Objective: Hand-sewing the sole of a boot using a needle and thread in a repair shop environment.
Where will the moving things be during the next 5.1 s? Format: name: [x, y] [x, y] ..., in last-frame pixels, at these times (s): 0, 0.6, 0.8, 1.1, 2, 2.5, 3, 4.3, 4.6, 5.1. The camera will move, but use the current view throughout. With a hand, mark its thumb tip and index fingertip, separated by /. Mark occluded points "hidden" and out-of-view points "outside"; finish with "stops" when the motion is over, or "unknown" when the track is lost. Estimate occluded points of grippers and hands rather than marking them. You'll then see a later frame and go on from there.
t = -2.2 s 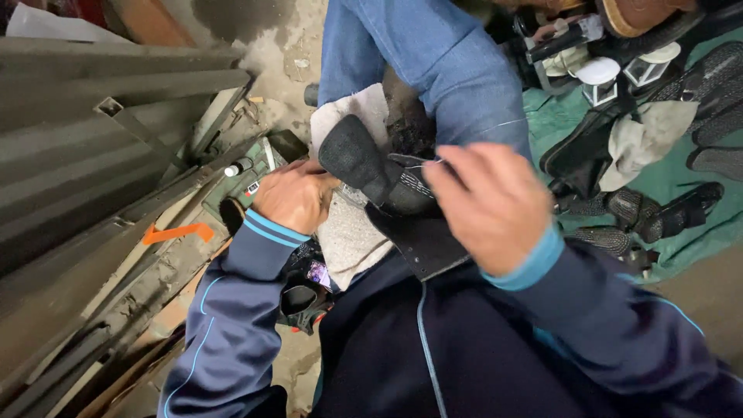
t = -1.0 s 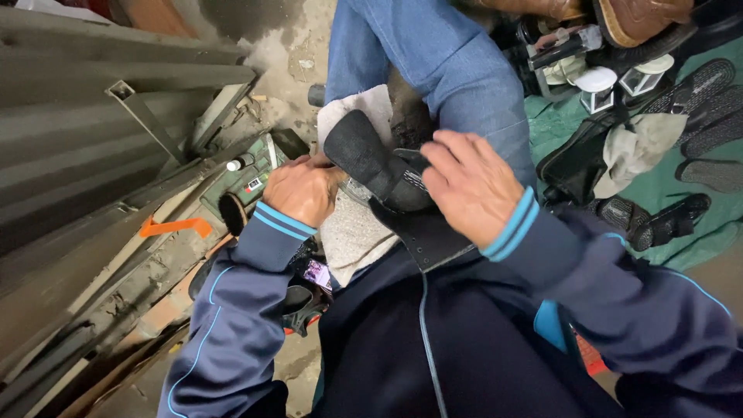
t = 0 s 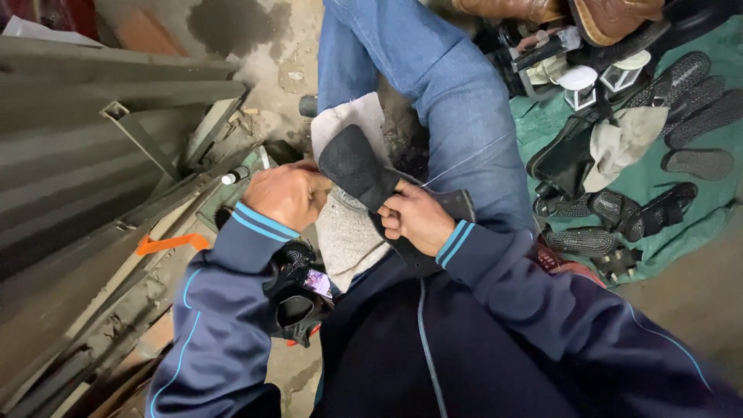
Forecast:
black and grey boot: [381, 192] [379, 191] [377, 193] [380, 194] [386, 192] [383, 182] [387, 178] [407, 180] [398, 173] [393, 158]
stitching awl: hidden hidden hidden hidden [312, 200] [324, 208] [338, 217] [327, 234] [314, 220] [319, 192]
white sewing thread: [447, 171] [451, 162] [448, 164] [451, 158] [458, 153] [452, 149] [442, 148] [422, 196] [335, 181] [349, 167]
left hand: [318, 192]/[329, 194] [323, 183]/[336, 182] [320, 186]/[335, 187] [338, 194]/[332, 183] [320, 203]/[305, 193] [332, 224]/[324, 216] [340, 232]/[332, 220] [335, 229]/[348, 235] [329, 202]/[329, 196] [331, 181]/[336, 177]
right hand: [384, 205]/[378, 195] [376, 202]/[378, 199] [379, 201]/[376, 198] [393, 191]/[379, 192] [367, 208]/[365, 187] [361, 177]/[366, 177] [337, 182]/[350, 172] [457, 217]/[449, 202] [375, 197]/[358, 168] [367, 159]/[379, 88]

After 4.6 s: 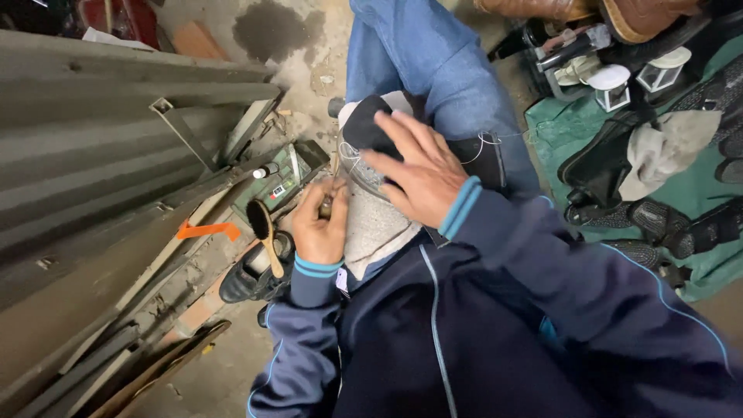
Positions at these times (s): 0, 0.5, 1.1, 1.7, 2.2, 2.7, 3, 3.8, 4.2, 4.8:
stitching awl: [326, 206] [332, 180] [305, 238] [309, 214] [316, 211] [334, 190] [284, 247] [273, 251] [336, 194] [345, 187]
white sewing thread: [348, 170] [362, 157] [357, 160] [348, 169] [428, 159] [436, 162] [353, 169] [440, 165] [426, 173] [421, 178]
left hand: [342, 189]/[341, 184] [345, 170]/[349, 166] [330, 216]/[324, 254] [323, 206]/[317, 210] [329, 199]/[324, 211] [347, 178]/[348, 174] [302, 236]/[295, 250] [282, 246]/[275, 234] [355, 184]/[343, 170] [353, 175]/[367, 166]
right hand: [385, 186]/[368, 158] [379, 150]/[391, 81] [368, 163]/[382, 102] [436, 174]/[437, 142] [508, 161]/[508, 159] [567, 217]/[576, 200] [446, 177]/[460, 165] [496, 170]/[499, 159] [441, 178]/[444, 180] [440, 176]/[438, 199]

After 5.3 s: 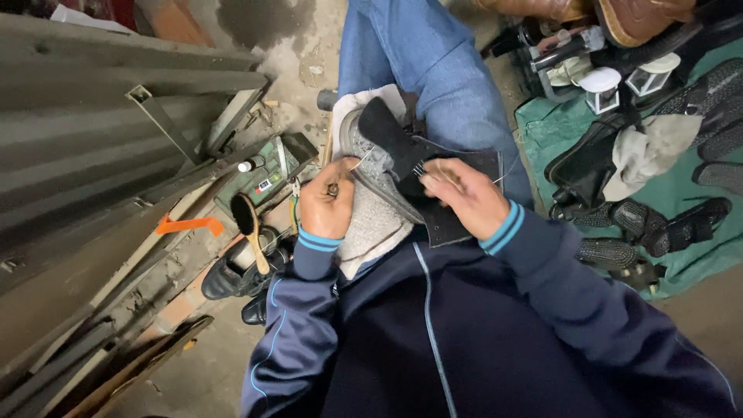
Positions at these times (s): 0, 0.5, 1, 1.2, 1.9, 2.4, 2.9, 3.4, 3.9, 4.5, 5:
black and grey boot: [410, 168] [397, 171] [387, 166] [393, 160] [397, 155] [396, 155] [401, 155] [408, 155] [429, 180] [420, 181] [421, 176]
stitching awl: [332, 189] [328, 147] [304, 193] [301, 217] [357, 157] [358, 154] [366, 147] hidden hidden hidden hidden
white sewing thread: [424, 173] [471, 190] [334, 165] [348, 157] [362, 139] [362, 139] [362, 139] [362, 139] [493, 184] [440, 190] [501, 201]
left hand: [342, 175]/[356, 162] [347, 147]/[334, 137] [324, 179]/[309, 165] [313, 204]/[312, 189] [347, 182]/[357, 164] [348, 184]/[359, 160] [354, 177]/[367, 155] [358, 167]/[379, 150] [341, 167]/[366, 165] [348, 174]/[367, 173] [361, 172]/[377, 161]
right hand: [428, 179]/[424, 171] [392, 144]/[384, 157] [376, 168]/[370, 157] [368, 169]/[372, 140] [395, 129]/[397, 142] [395, 127]/[391, 140] [383, 122]/[379, 144] [392, 129]/[400, 151] [555, 186]/[567, 186] [457, 205]/[455, 203] [423, 181]/[417, 179]

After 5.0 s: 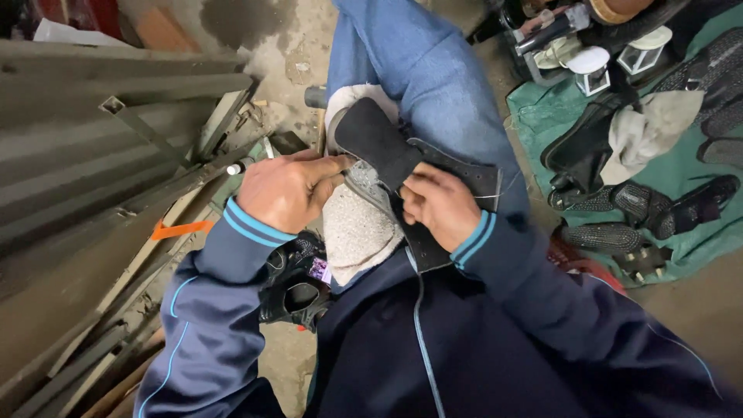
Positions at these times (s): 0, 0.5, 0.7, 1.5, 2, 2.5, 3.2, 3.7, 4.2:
black and grey boot: [398, 176] [393, 163] [391, 159] [387, 166] [395, 174] [396, 161] [407, 163] stops
stitching awl: hidden hidden hidden hidden hidden hidden [301, 217] [320, 170] [316, 158]
white sewing thread: [484, 196] [487, 189] [488, 187] [482, 184] [488, 189] [339, 156] [423, 184] [349, 130] [355, 129]
left hand: [335, 176]/[351, 164] [325, 153]/[342, 149] [325, 147]/[345, 146] [345, 169]/[332, 161] [357, 167]/[314, 171] [340, 222]/[337, 212] [316, 198]/[331, 200] [333, 155]/[333, 146] [338, 138]/[340, 141]
right hand: [404, 180]/[399, 178] [389, 176]/[383, 168] [389, 181]/[384, 174] [389, 176]/[379, 177] [379, 177]/[373, 161] [349, 133]/[367, 138] [454, 199]/[441, 192] unknown

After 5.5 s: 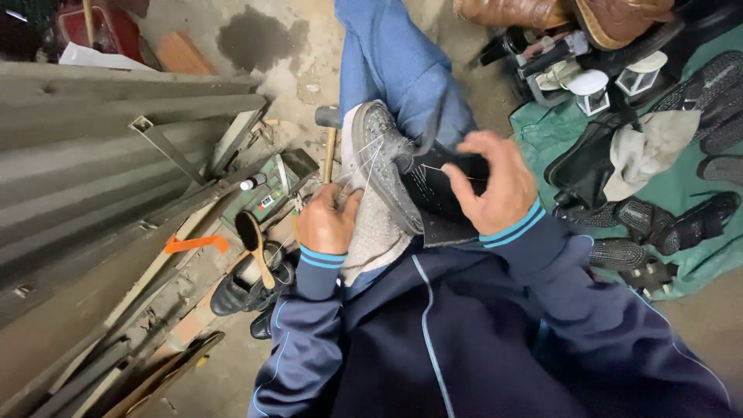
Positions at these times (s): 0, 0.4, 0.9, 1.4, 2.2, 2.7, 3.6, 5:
black and grey boot: [414, 173] [414, 173] [414, 173] [413, 173] [414, 173] [414, 173] [419, 173] [424, 160]
stitching awl: [340, 202] [332, 216] [340, 178] [274, 294] [324, 211] [352, 197] [352, 206] [331, 185]
white sewing thread: [371, 163] [370, 170] [448, 196] [338, 209] [465, 175] [429, 174] [383, 167] [370, 145]
left hand: [359, 194]/[343, 198] [352, 199]/[346, 220] [355, 169]/[355, 164] [295, 286]/[295, 292] [344, 193]/[321, 168] [364, 182]/[376, 167] [367, 191]/[375, 175] [339, 177]/[334, 160]
right hand: [447, 166]/[470, 133] [437, 182]/[443, 185] [486, 219]/[487, 217] [434, 189]/[434, 165] [540, 195]/[546, 201] [446, 178]/[437, 166] [442, 183]/[440, 167] [394, 144]/[395, 142]

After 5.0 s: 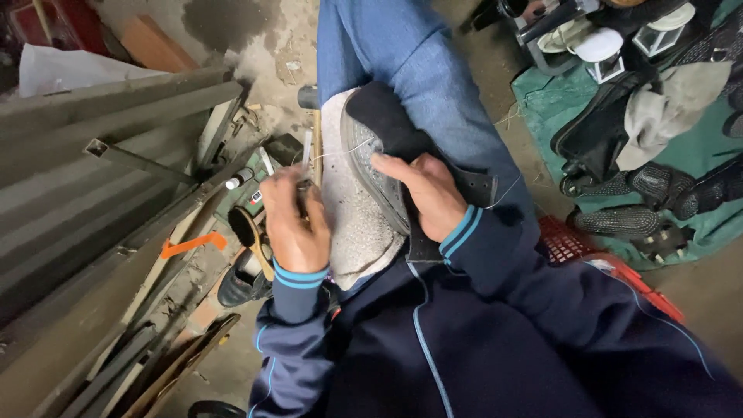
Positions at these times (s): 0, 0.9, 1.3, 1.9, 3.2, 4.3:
black and grey boot: [403, 166] [398, 163] [397, 165] [401, 166] [383, 192] [378, 184]
stitching awl: [304, 200] [358, 165] [359, 162] hidden hidden hidden
white sewing thread: [342, 152] [352, 145] [352, 145] [352, 145] [403, 206] [488, 186]
left hand: [313, 189]/[305, 172] [349, 192]/[358, 173] [351, 194]/[362, 164] [361, 172]/[382, 150] [312, 205]/[332, 188] [322, 186]/[332, 172]
right hand: [365, 155]/[369, 147] [383, 127]/[381, 148] [387, 132]/[380, 154] [396, 137]/[376, 148] [428, 204]/[430, 200] [375, 189]/[371, 180]

